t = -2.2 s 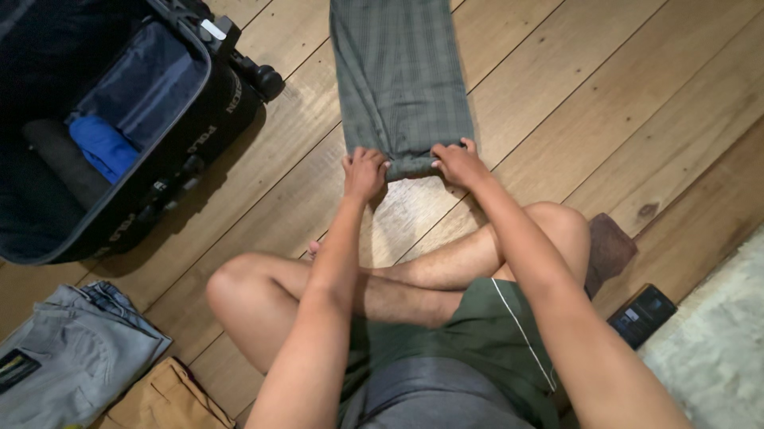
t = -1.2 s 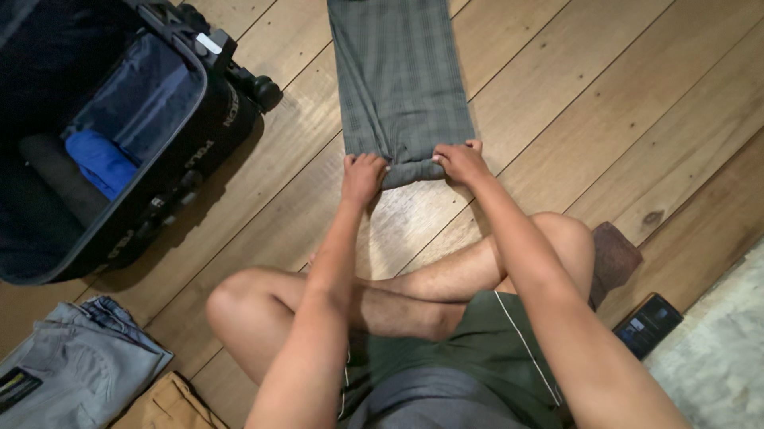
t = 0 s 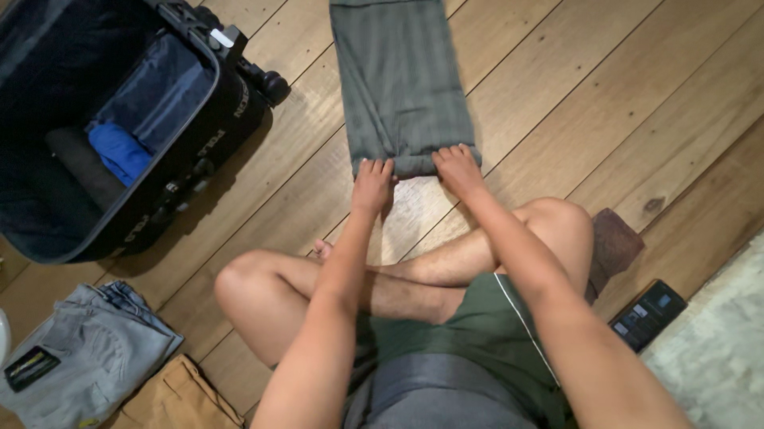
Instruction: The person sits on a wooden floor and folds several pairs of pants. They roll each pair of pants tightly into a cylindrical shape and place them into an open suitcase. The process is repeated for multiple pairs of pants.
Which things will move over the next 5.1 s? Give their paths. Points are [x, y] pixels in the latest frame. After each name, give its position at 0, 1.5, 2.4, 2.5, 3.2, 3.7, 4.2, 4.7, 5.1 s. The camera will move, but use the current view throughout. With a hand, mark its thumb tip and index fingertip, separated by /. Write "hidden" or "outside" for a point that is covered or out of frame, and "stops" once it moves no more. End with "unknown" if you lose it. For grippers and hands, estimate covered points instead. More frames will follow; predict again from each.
gray-green plaid pants: [402, 86] [399, 86] [395, 82] [397, 79] [400, 100] stops
left hand: [396, 180]/[390, 161] [387, 160]/[380, 160] [391, 159]/[381, 152] [389, 166]/[380, 149] [386, 180]/[378, 166] [384, 175]/[377, 168] [385, 170]/[376, 159] [383, 161]/[375, 157] [381, 159]/[375, 156]
right hand: [441, 170]/[435, 156] [436, 162]/[435, 148] [433, 140]/[432, 136] [433, 140]/[432, 135] [437, 181]/[435, 156] [437, 171]/[436, 154] [437, 170]/[436, 153] [433, 168]/[436, 152] [435, 155]/[439, 150]

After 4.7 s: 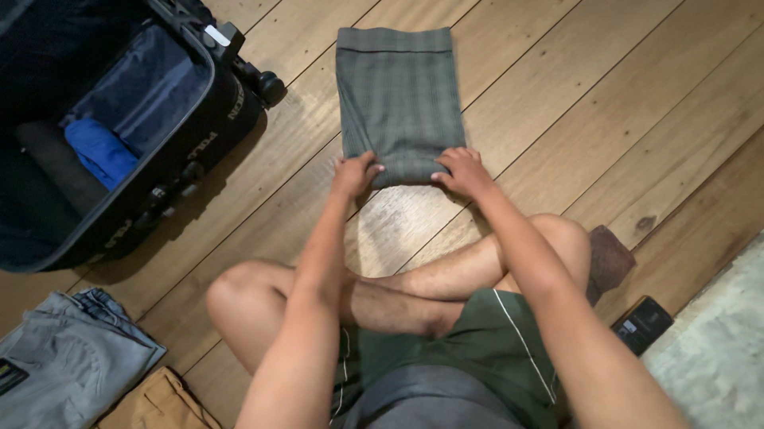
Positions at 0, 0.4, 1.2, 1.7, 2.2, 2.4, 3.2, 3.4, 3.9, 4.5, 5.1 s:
gray-green plaid pants: [400, 108] [402, 110] [406, 125] [407, 126] [409, 130] [410, 127] [412, 123] [411, 125] [408, 141] stops
left hand: [383, 169]/[375, 163] [382, 167]/[375, 163] [390, 190]/[378, 179] [387, 181]/[376, 177] [388, 169]/[378, 171] [389, 165]/[379, 168] [398, 183]/[383, 163] [401, 191]/[383, 158] [402, 205]/[385, 172] [403, 208]/[385, 175] [401, 196]/[386, 166]
right hand: [434, 177]/[437, 161] [436, 164]/[440, 159] [436, 167]/[444, 162] [436, 196]/[440, 168] [440, 191]/[436, 167] [439, 188]/[437, 164] [444, 173]/[435, 155] [443, 180]/[435, 154] [446, 185]/[438, 166] [437, 195]/[435, 171] [437, 188]/[432, 167]

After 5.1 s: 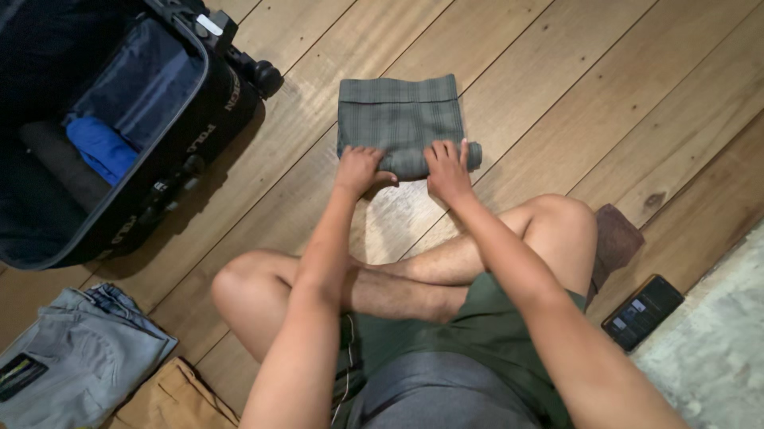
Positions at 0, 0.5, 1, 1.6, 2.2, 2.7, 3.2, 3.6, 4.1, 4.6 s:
gray-green plaid pants: [402, 130] [402, 129] [399, 148] [395, 142] [400, 132] [402, 112] [404, 104] [398, 112] [366, 176] [313, 221]
left hand: [397, 183]/[381, 153] [398, 178]/[387, 150] [389, 179]/[382, 162] [381, 152]/[376, 153] [390, 128]/[376, 130] [400, 116]/[387, 119] [400, 97]/[388, 100] [395, 113]/[383, 111] [378, 151]/[364, 162] [336, 172]/[323, 176]
right hand: [433, 174]/[427, 153] [435, 163]/[430, 138] [421, 189]/[422, 158] [412, 179]/[417, 143] [409, 147]/[420, 132] [414, 101]/[422, 106] [418, 81]/[425, 84] [409, 107]/[417, 100] [389, 188]/[400, 171] [344, 212]/[336, 181]

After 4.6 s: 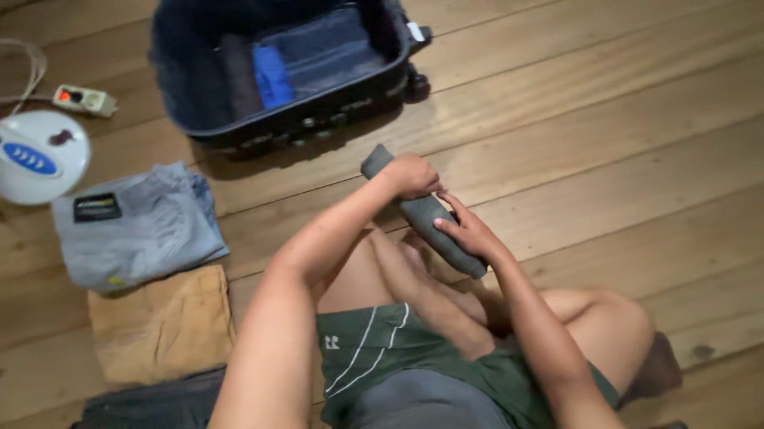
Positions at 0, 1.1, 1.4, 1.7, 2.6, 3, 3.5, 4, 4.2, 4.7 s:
gray-green plaid pants: [425, 214] [337, 46] [332, 57] [334, 85] [322, 83] [298, 55] stops
left hand: [443, 189]/[426, 187] [284, 118]/[280, 130] [285, 119]/[282, 130] [288, 120]/[284, 129] [287, 117]/[282, 126] [282, 110]/[276, 119] [310, 131]/[272, 104] [473, 201]/[473, 176] [517, 254]/[518, 231] [490, 284]/[492, 274]
right hand: [436, 224]/[438, 196] [337, 26]/[351, 10] [334, 72]/[349, 54] [333, 100]/[342, 80] [330, 112]/[339, 104] [311, 106]/[324, 103] [359, 155]/[355, 126] [520, 264]/[529, 249] [591, 328]/[607, 319] [600, 411]/outside

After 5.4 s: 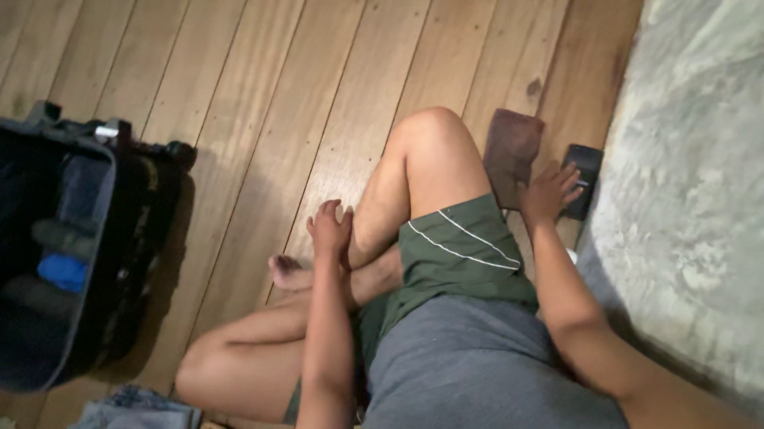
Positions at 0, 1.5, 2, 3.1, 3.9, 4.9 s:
left hand: [349, 210]/[339, 202] outside outside outside outside outside
right hand: [517, 182]/[558, 160] outside outside outside outside outside

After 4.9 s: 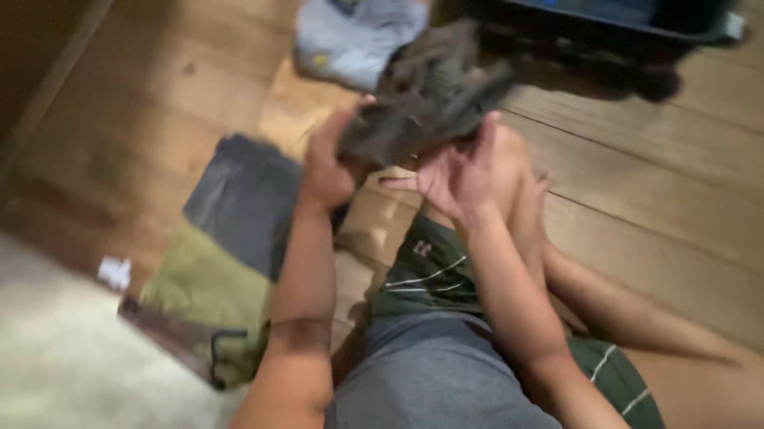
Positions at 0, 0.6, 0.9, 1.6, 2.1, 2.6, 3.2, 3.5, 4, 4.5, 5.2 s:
dark olive shorts: [427, 101] outside outside outside outside outside outside outside outside outside outside
left hand: [373, 150]/[360, 109] [688, 292]/outside [758, 329]/outside outside outside [620, 191]/[637, 173] [714, 206]/[751, 202] [709, 178]/[722, 189] [675, 146]/[650, 128] [612, 211]/[589, 203] [715, 213]/[689, 192]
right hand: [499, 117]/[410, 105] outside outside outside outside outside [758, 337]/outside outside [742, 365]/[757, 391] outside outside

